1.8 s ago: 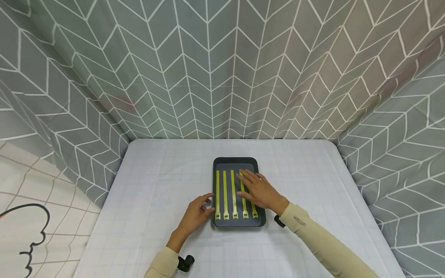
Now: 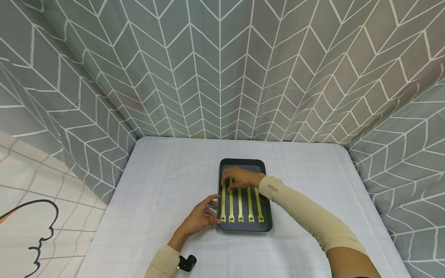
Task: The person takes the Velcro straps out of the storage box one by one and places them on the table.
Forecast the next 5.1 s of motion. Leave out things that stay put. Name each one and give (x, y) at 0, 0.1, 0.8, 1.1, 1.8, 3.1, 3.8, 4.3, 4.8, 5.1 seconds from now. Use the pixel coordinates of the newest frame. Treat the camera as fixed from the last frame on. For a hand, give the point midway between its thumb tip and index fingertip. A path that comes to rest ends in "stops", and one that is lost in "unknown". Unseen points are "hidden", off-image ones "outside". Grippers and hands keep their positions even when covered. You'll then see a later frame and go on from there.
yellow Velcro strap: (223, 198) (223, 198) (223, 198) (223, 198) (224, 197) (226, 192) (229, 175) (234, 166) (247, 161) (257, 159)
right hand: (224, 190) (222, 191) (220, 197) (221, 198) (222, 198) (225, 191) (227, 176) (231, 168) (244, 161) (255, 159)

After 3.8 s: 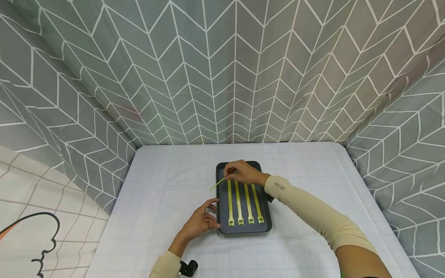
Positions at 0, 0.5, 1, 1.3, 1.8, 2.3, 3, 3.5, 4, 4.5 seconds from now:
yellow Velcro strap: (225, 178) (230, 169) (242, 163) (252, 161) (266, 161) (279, 171) (289, 182) (295, 187) (304, 191) (307, 191)
right hand: (224, 180) (227, 171) (239, 163) (250, 161) (265, 161) (278, 170) (289, 181) (295, 186) (304, 189) (308, 191)

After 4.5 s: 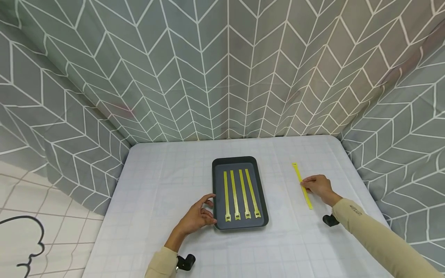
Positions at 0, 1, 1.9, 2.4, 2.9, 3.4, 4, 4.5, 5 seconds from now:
right hand: (303, 185) (305, 183) (297, 173) (286, 171) (274, 169) (262, 170) (246, 174) (238, 180) (232, 189)

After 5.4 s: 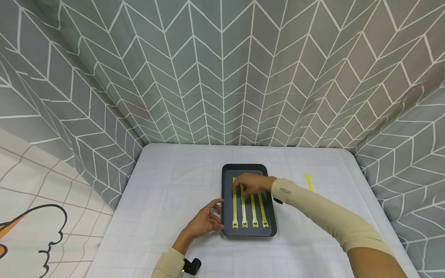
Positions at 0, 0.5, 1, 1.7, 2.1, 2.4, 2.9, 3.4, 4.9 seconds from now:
yellow Velcro strap: (234, 202) (234, 202) (234, 202) (234, 202) (234, 202) (233, 203) (234, 202) (232, 202) (232, 184)
right hand: (237, 198) (232, 201) (232, 202) (232, 204) (232, 206) (233, 206) (233, 205) (231, 204) (231, 186)

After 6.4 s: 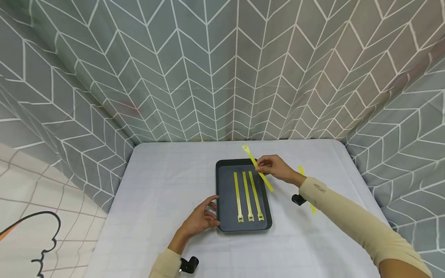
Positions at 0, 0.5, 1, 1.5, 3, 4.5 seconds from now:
yellow Velcro strap: (258, 168) (269, 175) (281, 184) (291, 186) (297, 188) (296, 189)
right hand: (255, 170) (267, 175) (279, 183) (289, 184) (298, 189) (296, 186)

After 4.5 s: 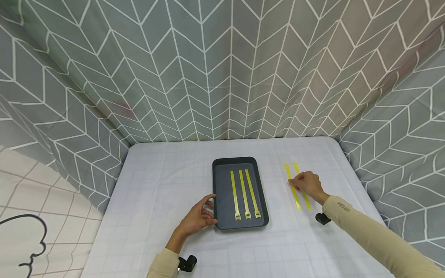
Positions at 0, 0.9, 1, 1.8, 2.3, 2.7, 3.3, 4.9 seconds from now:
right hand: (292, 184) (272, 177) (269, 178) (252, 180) (242, 187) (238, 193) (233, 196) (234, 200)

